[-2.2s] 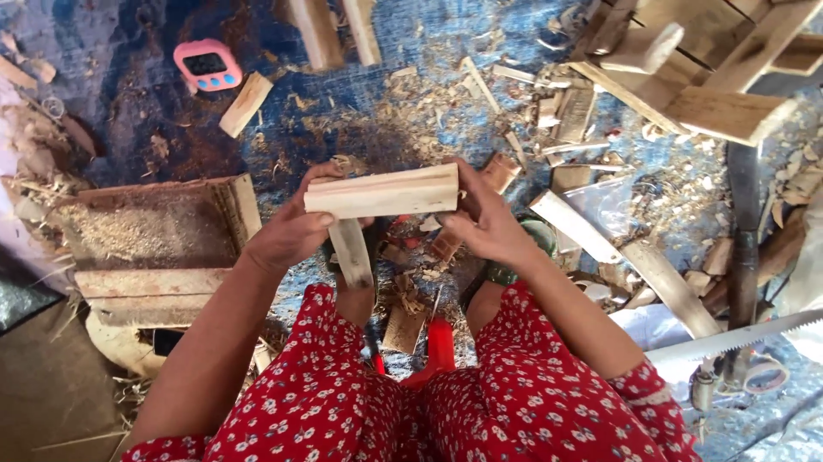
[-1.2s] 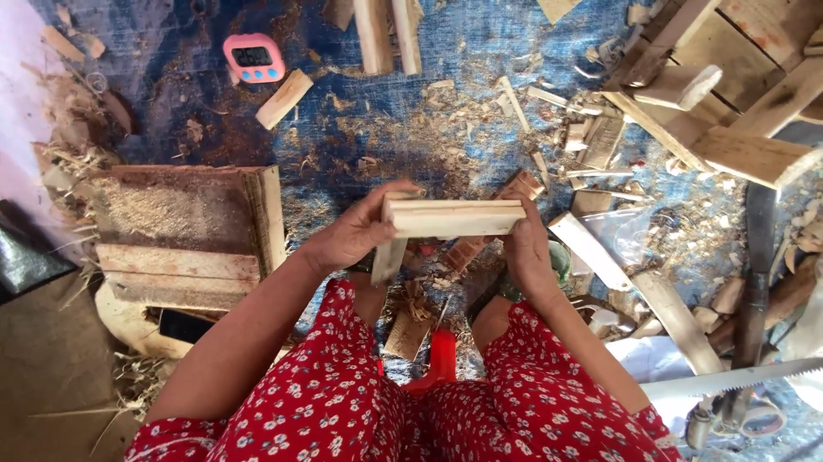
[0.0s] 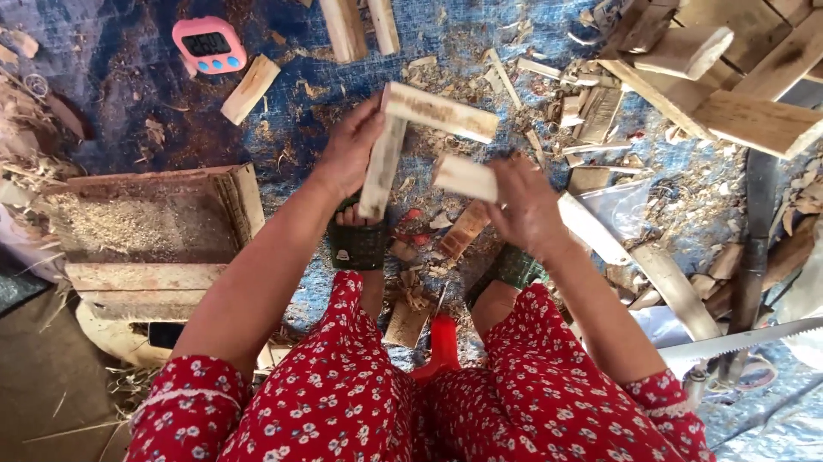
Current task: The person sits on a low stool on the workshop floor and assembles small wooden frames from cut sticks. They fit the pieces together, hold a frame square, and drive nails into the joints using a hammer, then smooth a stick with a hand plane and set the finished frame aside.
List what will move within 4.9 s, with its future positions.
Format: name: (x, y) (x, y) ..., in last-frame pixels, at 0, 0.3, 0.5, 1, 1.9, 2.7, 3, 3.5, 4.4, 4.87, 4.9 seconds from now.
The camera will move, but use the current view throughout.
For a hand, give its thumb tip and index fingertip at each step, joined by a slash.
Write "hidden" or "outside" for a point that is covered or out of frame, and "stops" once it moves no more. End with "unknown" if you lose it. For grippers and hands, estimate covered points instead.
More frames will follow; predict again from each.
L-shaped wooden frame: (388, 144) (389, 138) (396, 134) (412, 131) (408, 121) (408, 121) (408, 121) (408, 121) (408, 121) (406, 133) (407, 134)
pale flat wooden stick: (482, 184) (459, 202) (457, 192) (445, 198) (430, 207) (420, 215) (382, 184) (383, 218) (436, 203) (473, 175) (474, 177)
reddish-brown ridged wood piece: (478, 216) (478, 216) (478, 216) (478, 216) (478, 216) (478, 216) (500, 195) (496, 204) (643, 204) stops
left hand: (383, 120)/(390, 97) (384, 153)/(376, 128) (390, 161)/(376, 147) (389, 183)/(388, 167) (392, 190)/(394, 186) (375, 200)/(382, 190) (334, 177)/(348, 171) (335, 202)/(348, 190) (386, 207)/(379, 181) (399, 181)/(385, 175) (396, 178)/(385, 174)
right hand: (482, 192)/(486, 159) (464, 217)/(464, 180) (456, 207)/(463, 171) (454, 205)/(446, 175) (437, 227)/(428, 188) (464, 234)/(461, 218) (488, 221)/(466, 188) (482, 224)/(481, 201) (438, 209)/(420, 182) (474, 189)/(470, 151) (475, 190)/(471, 153)

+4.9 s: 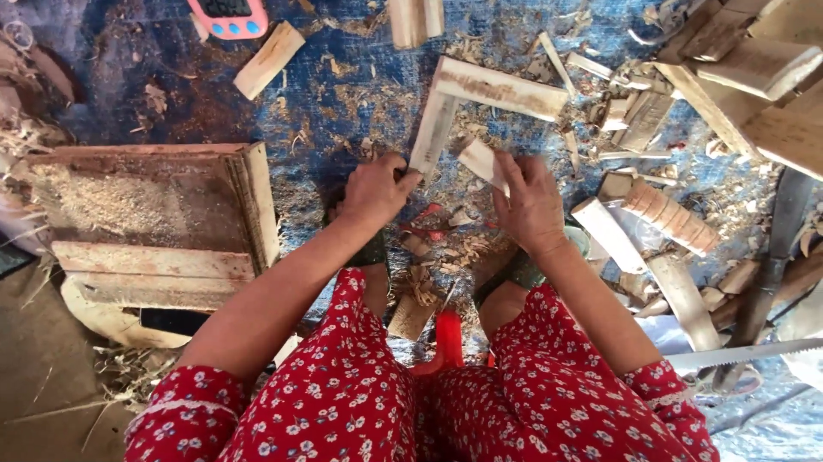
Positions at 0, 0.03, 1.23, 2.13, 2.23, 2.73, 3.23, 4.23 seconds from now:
L-shaped wooden frame: (433, 126) (434, 126) (442, 158) (431, 155) (435, 156) (433, 160) (451, 139) (439, 134)
pale flat wooden stick: (499, 173) (499, 175) (505, 170) (494, 145) (488, 147) (496, 131) stops
left hand: (419, 174)/(403, 167) (416, 170)/(403, 166) (421, 182)/(426, 174) (438, 161)/(431, 138) (446, 153)/(442, 128) (433, 150)/(435, 140) (452, 152)/(439, 135) (443, 144)/(455, 107)
right hand: (497, 187)/(498, 148) (498, 188)/(499, 150) (470, 208)/(467, 178) (488, 157)/(498, 116) (485, 158)/(494, 118) (519, 167)/(521, 137) (613, 251)/(628, 233) (558, 314)/(590, 304)

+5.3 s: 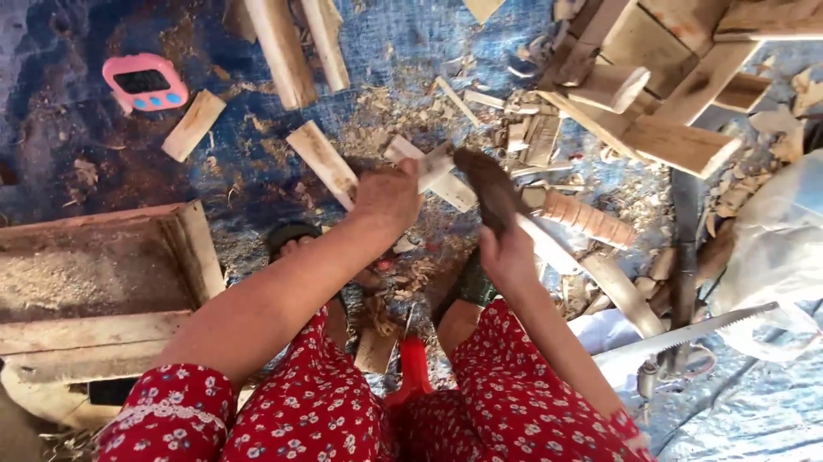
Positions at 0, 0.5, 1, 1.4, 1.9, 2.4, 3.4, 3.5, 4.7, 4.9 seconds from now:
claw hammer with wooden handle: (502, 231) (500, 224) (508, 231) (524, 237) (525, 237) (521, 256) (539, 230) (513, 251) (582, 293) (556, 265)
right hand: (482, 228)/(491, 215) (475, 209)/(491, 184) (471, 230)/(484, 216) (488, 228)/(505, 212) (492, 228)/(508, 211) (484, 211)/(489, 186) (525, 193)/(516, 176) (497, 200)/(491, 181) (577, 253)/(549, 226) (534, 239)/(531, 224)

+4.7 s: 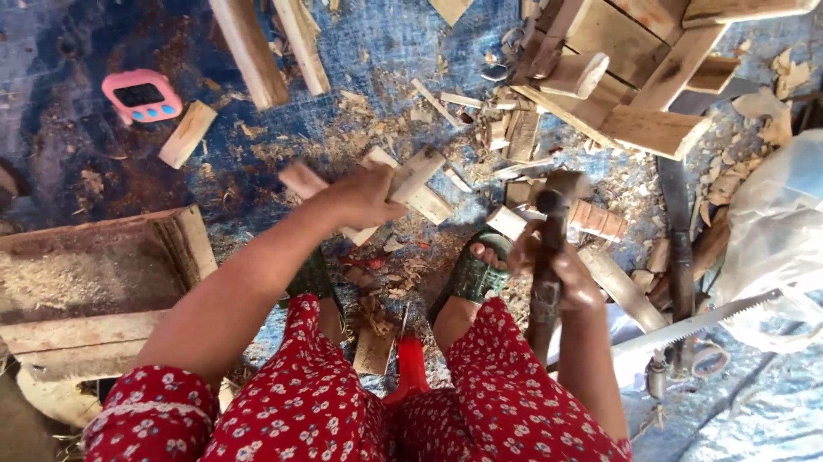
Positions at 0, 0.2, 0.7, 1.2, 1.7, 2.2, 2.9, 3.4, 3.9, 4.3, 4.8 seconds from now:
L-shaped wooden frame: (392, 195) (392, 181) (386, 155) (390, 229) (380, 196) (376, 196) (380, 194) (379, 194) (382, 191) (381, 194) (375, 171)
claw hammer with wooden handle: (547, 276) (527, 251) (511, 247) (532, 268) (525, 272) (538, 267) (485, 278) (457, 292) (429, 283) (419, 301) (505, 204)
left hand: (396, 209)/(385, 191) (395, 192)/(391, 172) (399, 179)/(394, 158) (391, 224)/(412, 214) (390, 188)/(380, 177) (417, 200)/(397, 165) (419, 194)/(412, 151) (417, 191)/(410, 150) (415, 192)/(414, 155) (417, 194)/(411, 158) (427, 169)/(415, 136)
right hand: (558, 244)/(531, 220) (518, 234)/(516, 219) (490, 237)/(494, 224) (521, 243)/(513, 231) (506, 233)/(495, 227) (503, 256)/(518, 236) (430, 206)/(457, 190) (411, 244)/(430, 192) (423, 284)/(422, 278) (382, 305)/(399, 278) (482, 167)/(462, 162)

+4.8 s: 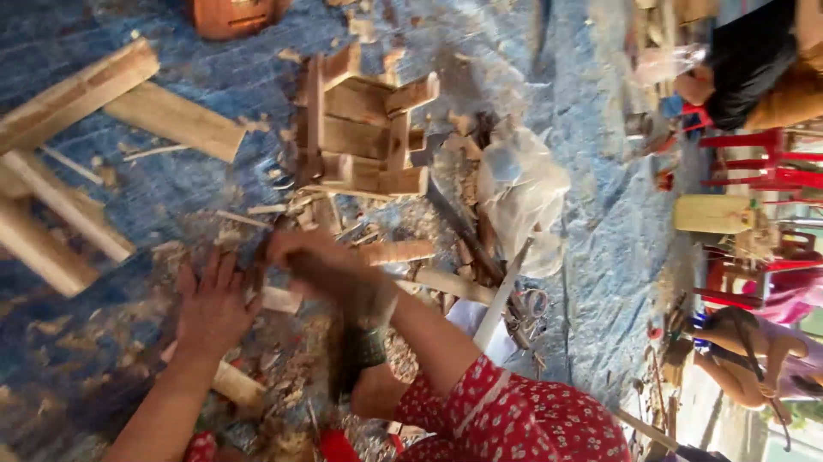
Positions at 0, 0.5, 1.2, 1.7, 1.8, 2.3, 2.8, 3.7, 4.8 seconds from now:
L-shaped wooden frame: (213, 323) (216, 332) (229, 335) (228, 334) (227, 336) (223, 342) (211, 336) (207, 350) (215, 349)
claw hammer with wooden handle: (321, 273) (341, 312) (348, 369) (350, 376) (353, 382) (350, 381) (417, 372) (387, 362) (315, 367)
left hand: (260, 293)/(235, 275) (257, 306)/(231, 289) (265, 305)/(242, 287) (267, 304)/(245, 281) (268, 306)/(247, 279) (266, 320)/(246, 298) (246, 302)/(221, 276) (112, 383)/(107, 376) (251, 314)/(230, 287)
right hand: (287, 259)/(271, 265) (287, 304)/(269, 288) (306, 350)/(312, 302) (323, 350)/(323, 311) (320, 353)/(318, 316) (324, 360)/(324, 326) (417, 387)/(399, 328) (396, 380)/(378, 351) (295, 372)/(293, 313)

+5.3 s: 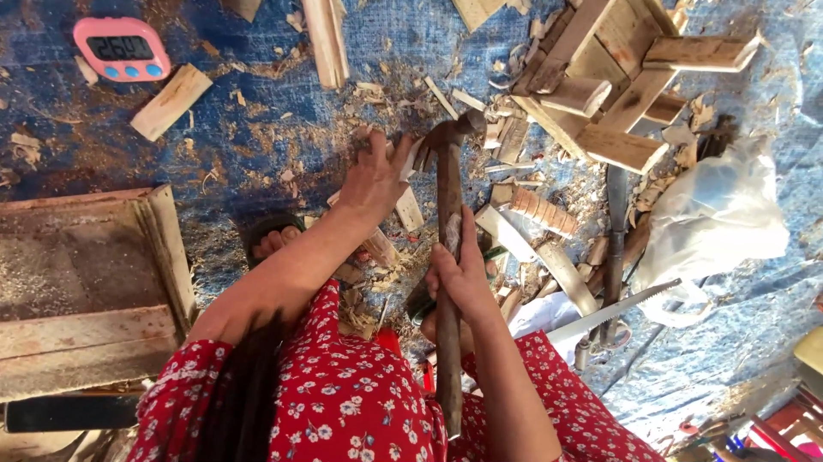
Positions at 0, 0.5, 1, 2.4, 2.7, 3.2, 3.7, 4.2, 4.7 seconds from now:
L-shaped wooden frame: (375, 182) (361, 170) (366, 165) (366, 157) (367, 157) (369, 160) (371, 168) (375, 174) (373, 176)
claw hammer with wooden handle: (449, 263) (486, 262) (463, 248) (464, 272) (460, 277) (569, 196) (480, 261) (489, 273) (494, 277)
left hand: (404, 179)/(405, 136) (384, 176)/(402, 144) (394, 180)/(402, 149) (395, 165)/(414, 137) (394, 164)/(412, 139) (423, 160)/(409, 137) (408, 173)/(411, 144) (411, 174)/(425, 139) (407, 172)/(416, 146)
right hand: (435, 244)/(463, 205) (471, 258)/(500, 207) (443, 250)/(465, 200) (476, 343)/(464, 307) (429, 328)/(451, 307) (549, 213)/(566, 189) (516, 253)/(502, 224) (459, 234)/(473, 187) (498, 269)/(472, 249)

